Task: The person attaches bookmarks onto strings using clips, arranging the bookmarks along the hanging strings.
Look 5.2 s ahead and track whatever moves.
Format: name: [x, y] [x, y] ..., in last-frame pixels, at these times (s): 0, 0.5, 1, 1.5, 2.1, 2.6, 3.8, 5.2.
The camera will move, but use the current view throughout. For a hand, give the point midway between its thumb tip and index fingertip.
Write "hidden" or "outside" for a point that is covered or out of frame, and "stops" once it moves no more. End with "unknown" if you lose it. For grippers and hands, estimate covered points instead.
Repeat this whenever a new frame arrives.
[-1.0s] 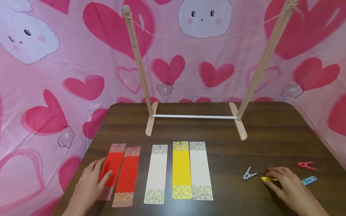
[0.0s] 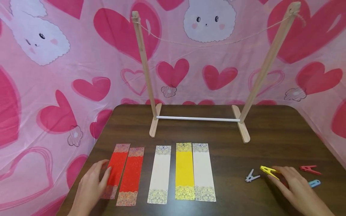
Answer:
red bookmark: [116, 170] [116, 170] [116, 170] [116, 169] [115, 162] [120, 147] [123, 121] [135, 81]
yellow clothespin: [269, 172] [267, 164] [256, 161] [252, 162] [251, 163] [250, 156] [235, 116] [198, 39]
left hand: [107, 167] [107, 165] [106, 165] [108, 173] [109, 171] [111, 156] [115, 129] [131, 88]
right hand: [272, 176] [270, 169] [259, 167] [257, 169] [257, 169] [257, 163] [242, 123] [205, 41]

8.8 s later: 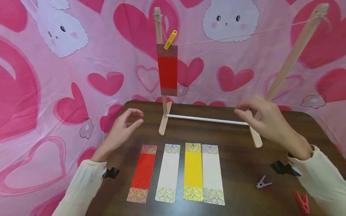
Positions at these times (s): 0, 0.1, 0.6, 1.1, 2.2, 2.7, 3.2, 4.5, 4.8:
gray clothespin: [263, 183] [263, 183] [263, 183] [263, 183] [263, 183] [263, 183] [261, 181] [268, 181] [269, 179]
left hand: [141, 118] [140, 120] [138, 133] [136, 146] [143, 166] [144, 169] [137, 173] [138, 177] [139, 170]
right hand: [238, 114] [242, 119] [256, 134] [269, 152] [274, 181] [275, 186] [269, 187] [273, 187] [273, 182]

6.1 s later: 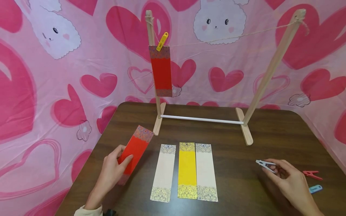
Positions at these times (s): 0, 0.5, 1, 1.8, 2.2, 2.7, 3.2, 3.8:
red bookmark: [132, 154] [137, 152] [139, 149] [145, 134] [147, 124] [155, 113] [165, 98] [176, 84]
gray clothespin: [265, 164] [259, 162] [253, 157] [248, 131] [246, 110] [242, 85] [230, 58] [199, 38]
left hand: [129, 156] [134, 154] [136, 151] [141, 136] [143, 125] [151, 114] [161, 100] [172, 84]
right hand: [267, 167] [261, 165] [259, 163] [254, 140] [252, 116] [247, 90] [237, 64] [204, 44]

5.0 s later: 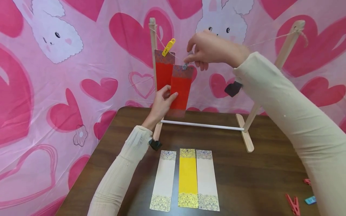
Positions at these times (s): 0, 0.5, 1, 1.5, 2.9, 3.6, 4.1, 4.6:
red bookmark: [181, 91] [187, 90] stops
left hand: [177, 92] [179, 98] [169, 117] [164, 131] [159, 153] [162, 159] [166, 151] [169, 154]
right hand: [187, 60] [197, 56] [218, 86] [232, 112] [270, 161] [296, 186] [302, 199] [288, 198]

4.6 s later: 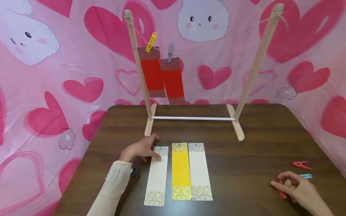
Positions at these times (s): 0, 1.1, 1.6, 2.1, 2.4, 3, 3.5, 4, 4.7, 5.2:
white bookmark: [158, 175] [160, 175] [160, 172] [158, 166] [157, 162] [157, 153] [163, 139] [171, 132] [180, 112] [187, 96]
red clothespin: [281, 189] [268, 179] [275, 180] [270, 175] [266, 172] [258, 151] [253, 127] [247, 110] [233, 72] [213, 50]
left hand: [160, 150] [157, 153] [158, 150] [160, 142] [158, 138] [155, 134] [160, 120] [169, 112] [179, 92] [183, 76]
right hand: [278, 183] [274, 174] [278, 170] [277, 168] [272, 165] [266, 145] [259, 123] [253, 105] [238, 60] [214, 34]

